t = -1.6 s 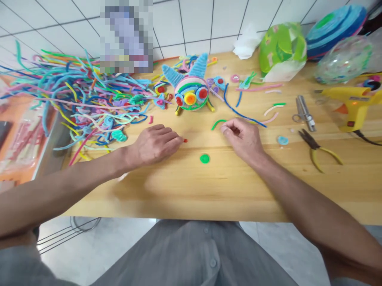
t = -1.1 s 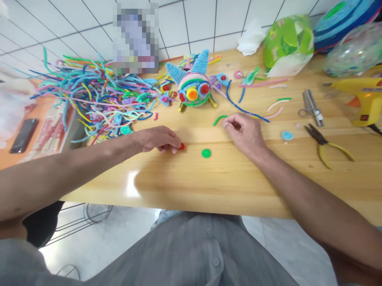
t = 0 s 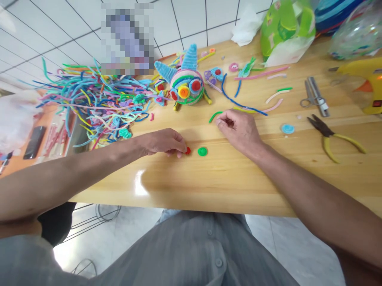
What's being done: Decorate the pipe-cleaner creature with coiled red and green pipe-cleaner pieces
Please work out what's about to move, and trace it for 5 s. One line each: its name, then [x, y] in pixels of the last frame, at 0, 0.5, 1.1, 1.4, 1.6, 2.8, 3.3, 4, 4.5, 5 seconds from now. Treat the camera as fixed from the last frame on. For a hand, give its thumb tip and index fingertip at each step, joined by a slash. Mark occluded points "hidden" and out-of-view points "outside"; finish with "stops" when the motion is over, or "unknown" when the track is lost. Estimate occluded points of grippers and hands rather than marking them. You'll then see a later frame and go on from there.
red pipe-cleaner coil: [188, 150] [186, 146] [188, 148] [188, 149] [189, 148] [187, 134] [176, 132] [189, 137] [192, 135] [190, 144]
left hand: [186, 153]/[181, 155] [184, 149]/[179, 150] [186, 151]/[181, 153] [186, 152]/[182, 153] [189, 151]/[185, 153] [185, 138]/[184, 140] [173, 134]/[175, 141] [188, 138]/[186, 139] [191, 137]/[188, 138] [190, 148]/[185, 147]
right hand: [219, 122]/[216, 125] [218, 122]/[216, 126] [219, 122]/[216, 125] [218, 122]/[216, 126] [218, 122]/[215, 125] [217, 122]/[217, 127] [200, 129]/[197, 131] [204, 122]/[203, 126] stops

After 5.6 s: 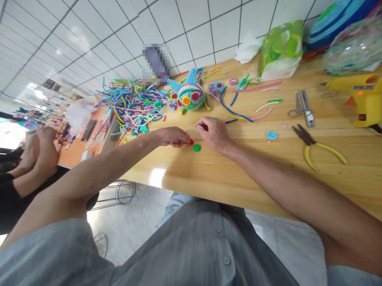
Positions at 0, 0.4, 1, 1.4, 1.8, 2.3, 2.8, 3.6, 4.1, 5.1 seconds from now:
red pipe-cleaner coil: [191, 142] [179, 157] [182, 157] [181, 128] [182, 122] [182, 122] [183, 123] [185, 124] stops
left hand: [191, 145]/[187, 144] [178, 159]/[174, 160] [183, 158]/[179, 158] [178, 129]/[181, 133] [178, 123]/[183, 127] [179, 123]/[182, 128] [179, 122]/[182, 129] [182, 125]/[185, 129] [183, 127]/[186, 130] [184, 128]/[187, 132]
right hand: [199, 126]/[197, 129] [199, 127]/[197, 129] [198, 128]/[197, 130] [193, 125]/[191, 122] [187, 120]/[184, 116] [188, 125]/[181, 116] [188, 125]/[181, 120] [188, 124]/[184, 124] [186, 124]/[185, 126] [186, 124]/[187, 127]

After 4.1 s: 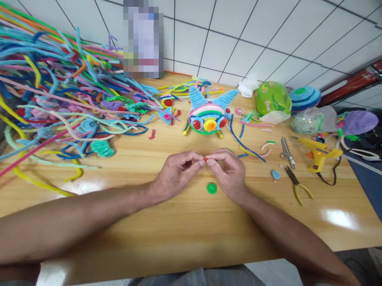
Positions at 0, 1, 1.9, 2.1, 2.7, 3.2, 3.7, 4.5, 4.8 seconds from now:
red pipe-cleaner coil: [205, 160] [204, 160] [205, 159] [205, 159] [204, 161] [207, 166] [222, 178] [214, 191] [214, 189]
left hand: [205, 164]/[206, 167] [203, 164]/[204, 168] [204, 164]/[202, 168] [203, 164]/[201, 168] [200, 156]/[199, 168] [207, 166]/[201, 173] [207, 173]/[204, 179] stops
right hand: [208, 159]/[205, 161] [208, 159]/[208, 163] [207, 158]/[205, 162] [208, 159]/[204, 155] [205, 164]/[200, 158] [207, 168]/[202, 161] [222, 181]/[219, 177] [215, 193]/[211, 189] [215, 192]/[209, 186]

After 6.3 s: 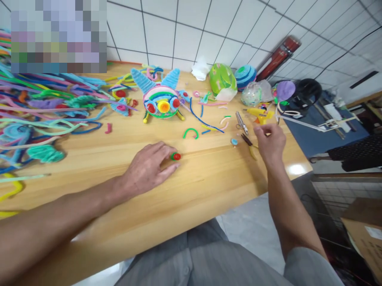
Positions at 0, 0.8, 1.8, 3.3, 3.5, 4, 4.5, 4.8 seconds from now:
red pipe-cleaner coil: [177, 156] [177, 154] [169, 145] [169, 145] [170, 146] [170, 146] [172, 149] [174, 149]
yellow hot glue gun: [263, 116] hidden [209, 141] stops
left hand: [177, 161]/[176, 156] [175, 157]/[177, 156] [172, 147]/[171, 147] [174, 148]/[172, 147] [173, 148]/[172, 147] [174, 149]/[173, 148] [174, 152]/[176, 150] [174, 153]/[177, 151]

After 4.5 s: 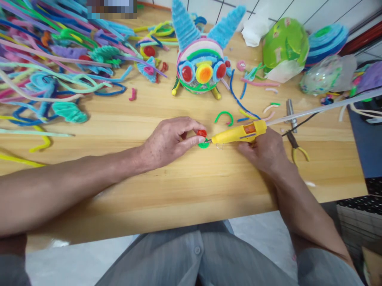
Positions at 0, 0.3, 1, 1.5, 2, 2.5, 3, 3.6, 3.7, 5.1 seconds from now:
red pipe-cleaner coil: [202, 133] [203, 134] [202, 137] [199, 127] [202, 132] [205, 138] [205, 147] [206, 148] [205, 146] [204, 144]
yellow hot glue gun: [246, 132] [246, 132] [247, 133] [279, 124] [346, 111] [330, 117] stops
left hand: [204, 138]/[206, 135] [205, 139]/[207, 138] [202, 139]/[205, 141] [201, 130]/[201, 129] [203, 135]/[202, 134] [205, 141]/[207, 138] [206, 150]/[210, 146] [207, 151]/[211, 146] [206, 150]/[211, 145] [203, 147]/[203, 142]
right hand: [236, 140]/[234, 131] [235, 139]/[234, 131] [237, 140]/[236, 131] [253, 135]/[258, 133] [329, 116]/[334, 121] [312, 125]/[327, 125] [270, 131]/[286, 114] [235, 143]/[234, 131] [230, 145]/[228, 136] [210, 145]/[205, 144]

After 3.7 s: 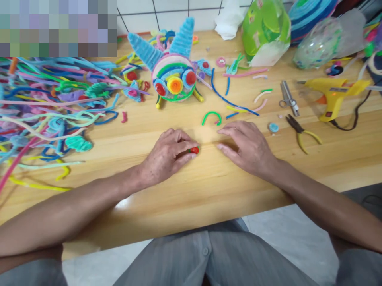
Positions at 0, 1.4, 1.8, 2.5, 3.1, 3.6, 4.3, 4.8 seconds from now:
left hand: [196, 154]/[200, 149] [192, 151]/[193, 146] [191, 147]/[192, 142] [182, 126]/[177, 133] [191, 152]/[188, 144] [191, 150]/[192, 146] stops
right hand: [220, 144]/[216, 136] [200, 148]/[196, 148] stops

